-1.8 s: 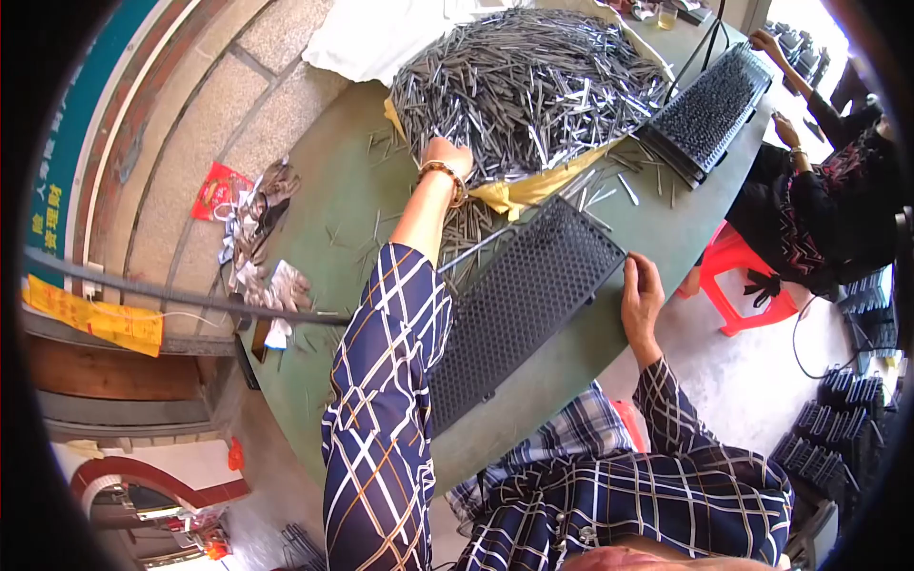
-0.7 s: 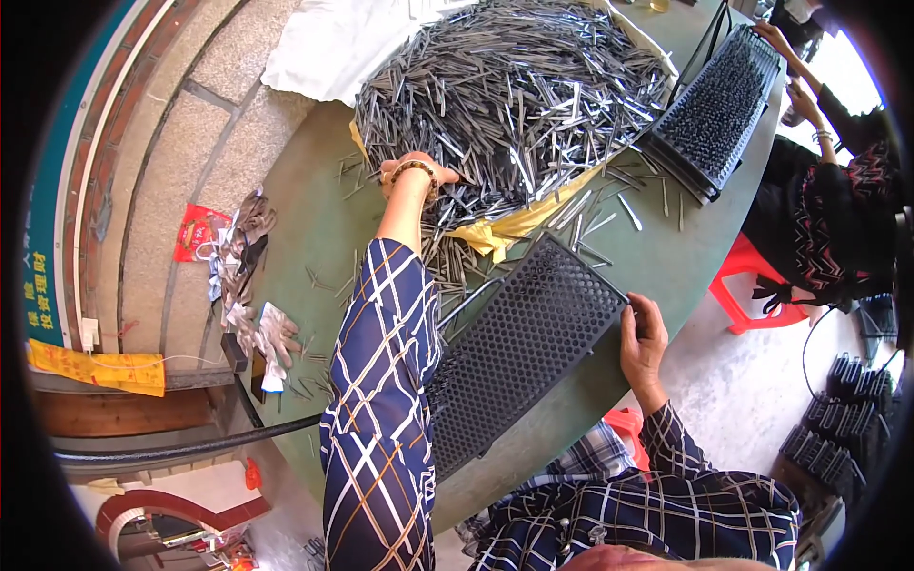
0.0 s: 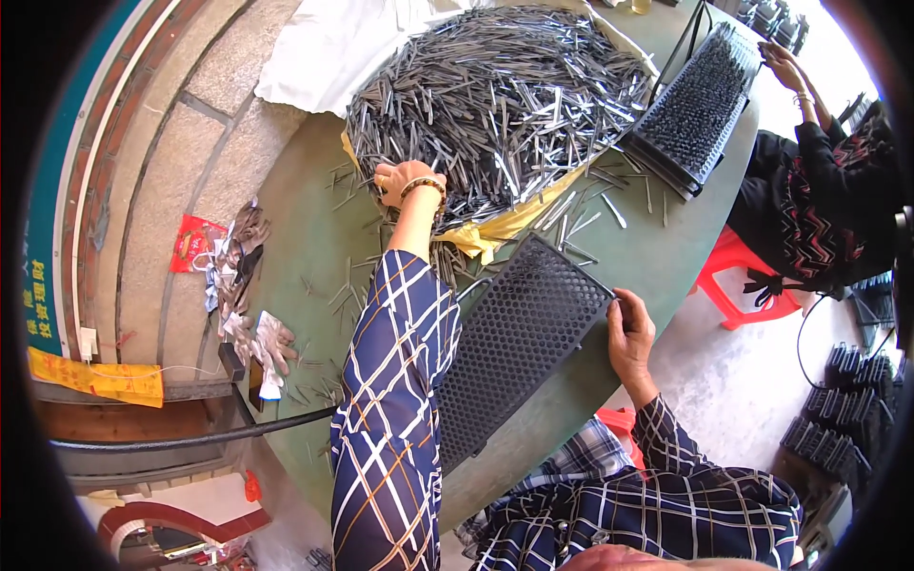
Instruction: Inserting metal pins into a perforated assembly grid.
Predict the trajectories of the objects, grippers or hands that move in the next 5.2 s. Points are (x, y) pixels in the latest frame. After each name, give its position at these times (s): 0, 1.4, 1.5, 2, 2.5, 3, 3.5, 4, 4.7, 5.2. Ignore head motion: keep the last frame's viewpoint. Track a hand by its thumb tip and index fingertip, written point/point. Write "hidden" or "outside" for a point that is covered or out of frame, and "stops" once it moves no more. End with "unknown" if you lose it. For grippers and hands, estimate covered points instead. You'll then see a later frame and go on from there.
bundle of metal pins: hidden hidden hidden (423, 175) (432, 168) (427, 145) (444, 366) (439, 504) (444, 489) (435, 498)
left hand: (442, 179)/(408, 178) (401, 178)/(400, 181) (403, 176)/(403, 178) (417, 148)/(424, 151) (424, 135)/(428, 142) (407, 113)/(416, 121) (446, 338)/(459, 325) (432, 488)/(443, 481) (450, 483)/(457, 478) (445, 498)/(454, 497)
right hand: (612, 305)/(618, 293) (605, 306)/(610, 294) (605, 306)/(610, 294) (604, 306)/(609, 294) (606, 306)/(609, 294) (609, 299)/(613, 288) (599, 348)/(603, 319) (464, 498)/(457, 491) (399, 437)/(392, 428) (407, 467)/(407, 454)

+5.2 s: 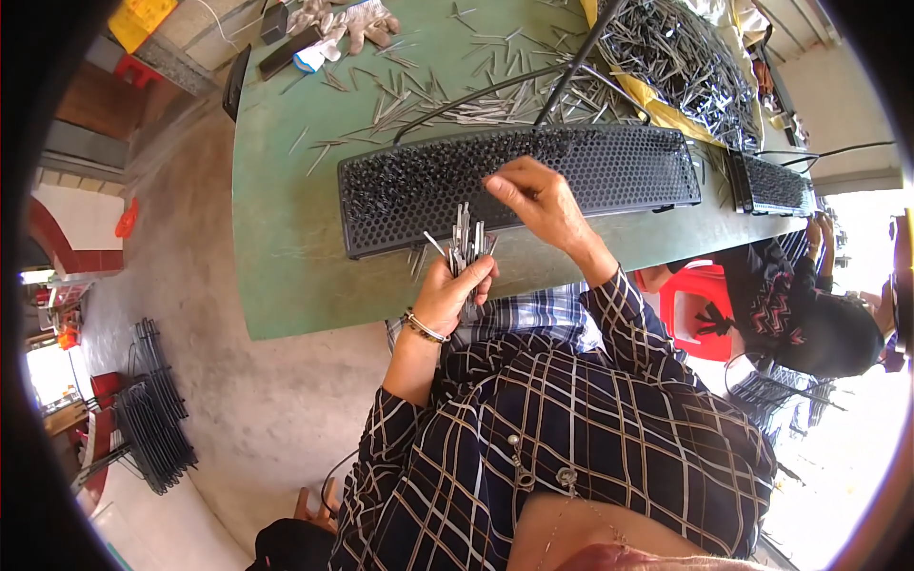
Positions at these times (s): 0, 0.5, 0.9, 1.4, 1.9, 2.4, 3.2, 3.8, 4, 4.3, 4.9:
bundle of metal pins: (467, 257) (485, 262) (476, 269) (479, 266) (480, 266) (478, 268) (482, 257) (483, 262) (482, 261) (481, 261) (470, 262)
thin metal pin: hidden (497, 220) (500, 249) (521, 208) hidden hidden (517, 175) hidden hidden hidden hidden
left hand: (489, 259)/(490, 267) (503, 267)/(507, 260) (485, 251)/(495, 250) (500, 258)/(502, 254) (498, 256)/(503, 253) (493, 250)/(498, 252) (499, 251)/(503, 240) (502, 255)/(505, 252) (501, 254)/(502, 252) (500, 254)/(501, 252) (487, 253)/(488, 244)
right hand: (492, 191)/(491, 182) (508, 196)/(503, 201) (504, 218)/(506, 226) (526, 185)/(521, 186) (492, 171)/(496, 161) (497, 177)/(499, 166) (538, 178)/(531, 166) (512, 170)/(506, 166) (511, 167)/(507, 160) (511, 172)/(502, 161) (486, 222)/(489, 219)

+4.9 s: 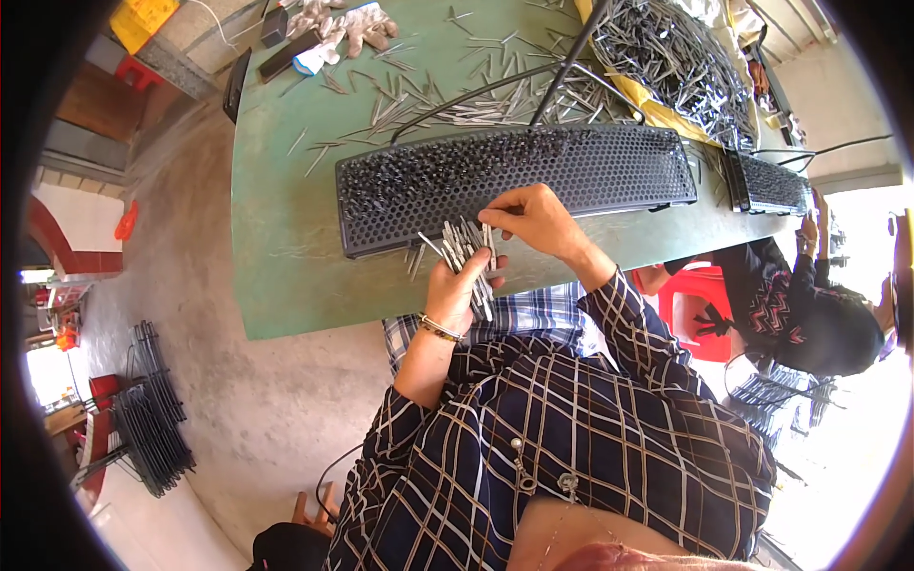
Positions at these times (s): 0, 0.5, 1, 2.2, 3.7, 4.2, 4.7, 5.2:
bundle of metal pins: (468, 260) (426, 277) (418, 284) (408, 281) (332, 270) (315, 260) (371, 288) (398, 292)
thin metal pin: (488, 243) (443, 227) (397, 203) hidden hidden hidden hidden hidden
left hand: (485, 251)/(486, 242) (442, 260)/(442, 255) (433, 271)/(436, 266) (415, 263)/(422, 260) (348, 259)/(345, 248) (325, 249)/(319, 246) (373, 277)/(381, 268) (412, 283)/(417, 273)
right hand: (484, 220)/(487, 217) (444, 207)/(442, 198) (398, 194)/(400, 182) (417, 235)/(412, 224) (402, 209)/(387, 199) (404, 204)/(395, 192) stops

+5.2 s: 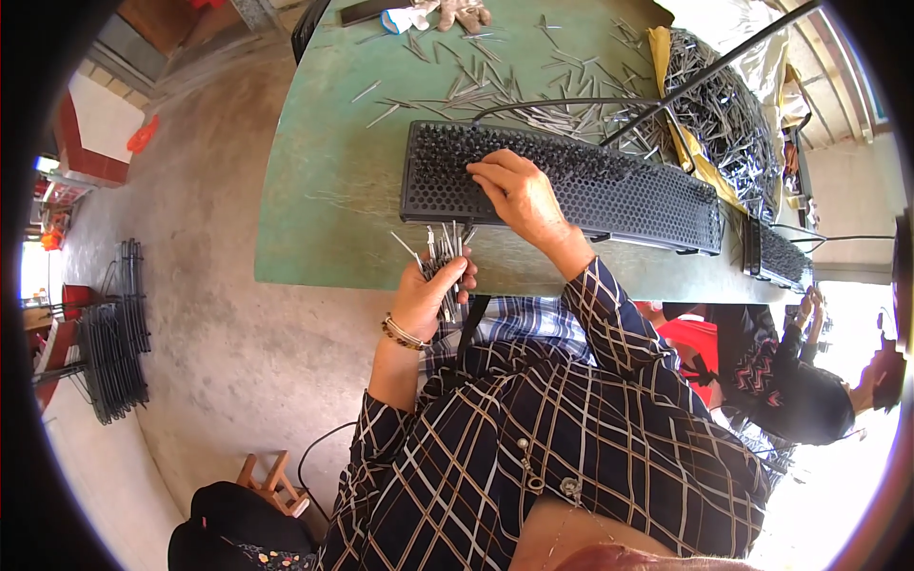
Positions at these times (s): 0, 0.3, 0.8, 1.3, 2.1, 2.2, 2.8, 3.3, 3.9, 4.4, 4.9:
bundle of metal pins: (444, 267) (448, 269) (454, 266) (456, 269) (423, 268) (424, 268) (424, 265) stops
thin metal pin: hidden hidden hidden hidden hidden hidden hidden (421, 233) (428, 166) hidden hidden
left hand: (462, 261)/(467, 254) (468, 264)/(471, 255) (471, 266)/(474, 255) (474, 273)/(475, 269) (440, 263)/(442, 254) (439, 263)/(442, 254) unknown
right hand: (481, 180)/(476, 168) (481, 187)/(471, 174) (476, 187)/(469, 172) (440, 197)/(436, 185) (418, 183)/(414, 170) (420, 183)/(414, 171) (421, 183)/(416, 176) (426, 220)/(426, 214) (439, 163)/(436, 154) (432, 181)/(427, 170) (429, 202)/(430, 191)

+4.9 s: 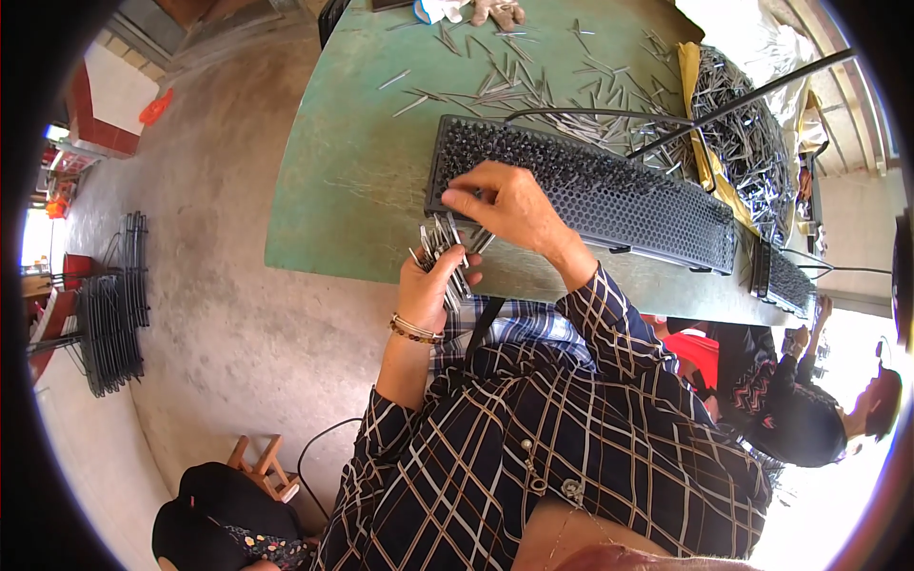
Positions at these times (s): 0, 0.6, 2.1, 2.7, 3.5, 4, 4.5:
bundle of metal pins: (446, 258) (447, 259) (445, 260) (464, 273) stops
thin metal pin: hidden hidden (467, 219) (467, 168) hidden hidden hidden
left hand: (459, 247)/(459, 240) (460, 245)/(463, 238) (465, 243)/(459, 240) (473, 258)/(484, 254) (479, 260)/(488, 252) stops
right hand: (456, 200)/(457, 189) (484, 163)/(477, 156) (477, 211)/(470, 199) (475, 169)/(474, 154) (476, 190)/(476, 180) (493, 180)/(489, 174) (484, 182)/(482, 169)

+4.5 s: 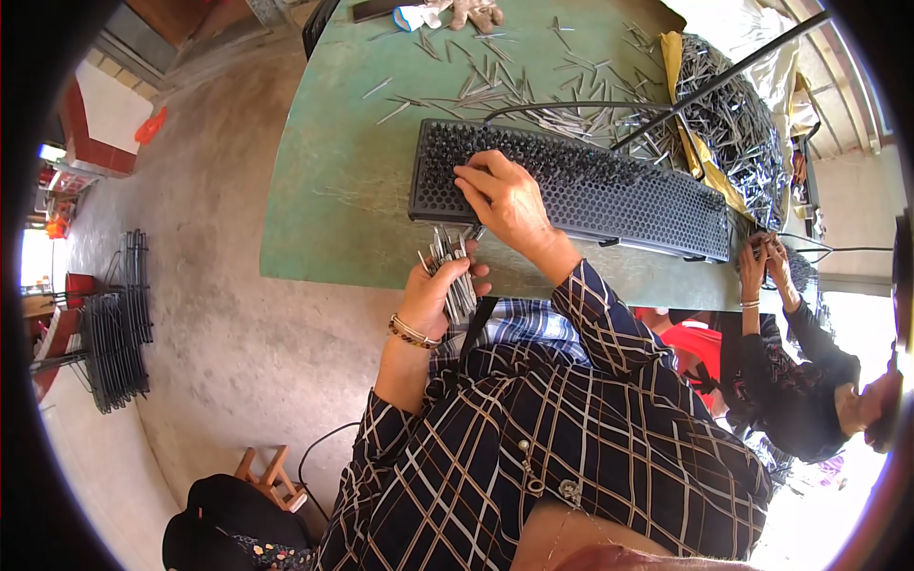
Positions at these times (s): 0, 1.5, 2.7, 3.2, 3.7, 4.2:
bundle of metal pins: (453, 273) (461, 270) (471, 274) stops
thin metal pin: hidden hidden hidden (485, 237) (499, 173) hidden
left hand: (464, 259)/(473, 245) (485, 264)/(489, 248) (492, 267)/(501, 253) (501, 269)/(511, 249) (497, 265)/(505, 250) (495, 268)/(503, 253)
right hand: (466, 182)/(463, 169) (470, 192)/(474, 181) (477, 185)/(483, 174) (488, 210)/(485, 213) (513, 160)/(515, 157) (499, 178)/(504, 168)

